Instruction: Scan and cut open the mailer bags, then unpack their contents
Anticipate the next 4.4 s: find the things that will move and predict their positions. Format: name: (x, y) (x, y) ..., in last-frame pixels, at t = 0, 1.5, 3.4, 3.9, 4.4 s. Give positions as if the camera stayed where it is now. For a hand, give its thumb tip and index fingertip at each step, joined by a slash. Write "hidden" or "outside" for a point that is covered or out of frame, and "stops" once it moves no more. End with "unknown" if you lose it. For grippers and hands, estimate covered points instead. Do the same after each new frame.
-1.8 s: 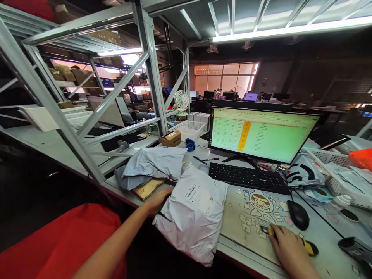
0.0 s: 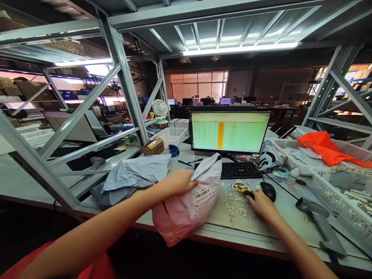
white plastic mailer bag: (189, 201) (186, 211) (205, 204) (172, 189) hidden
yellow and white pouch with green print: hidden (201, 186) (227, 220) (223, 250) (240, 224)
left hand: (198, 183)/(190, 181) (198, 195)/(190, 189) (170, 194)/(175, 195) (142, 165)/(146, 171) unknown
right hand: (248, 193)/(249, 192) (209, 196)/(205, 185) (223, 193)/(217, 189) (234, 233)/(231, 233) (250, 207)/(244, 205)

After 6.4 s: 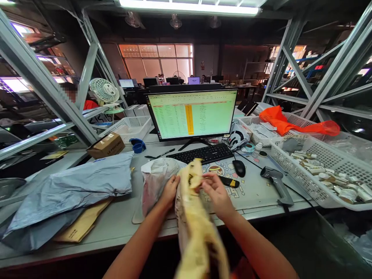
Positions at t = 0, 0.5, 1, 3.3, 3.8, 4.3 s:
grey handheld barcode scanner: (276, 181) (276, 181) hidden (233, 228) (255, 197) (267, 180)
yellow and white pouch with green print: (195, 221) (200, 223) (205, 226) hidden hidden (192, 211)
right hand: (204, 184)/(203, 181) (259, 188)/(259, 185) unknown

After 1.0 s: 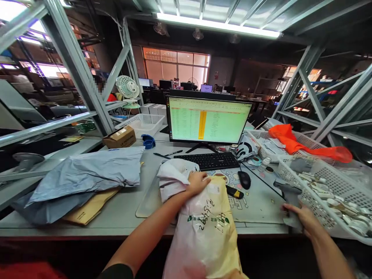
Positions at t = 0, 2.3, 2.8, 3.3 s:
grey handheld barcode scanner: hidden (237, 237) (260, 211) (273, 196)
yellow and white pouch with green print: (206, 231) hidden hidden (195, 213)

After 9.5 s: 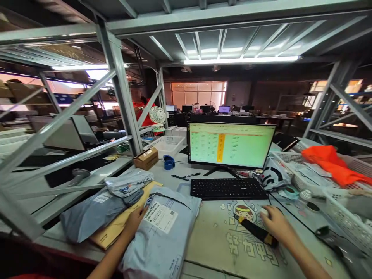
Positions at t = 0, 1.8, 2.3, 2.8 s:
black and yellow utility knife: (256, 230) hidden hidden (227, 242)
blue-grey plastic mailer bag: (162, 232) (159, 234) (154, 233) (181, 244)
left hand: (150, 205)/(147, 214) (133, 236)/(139, 235) (159, 201)/(149, 211) (189, 202)/(182, 209)

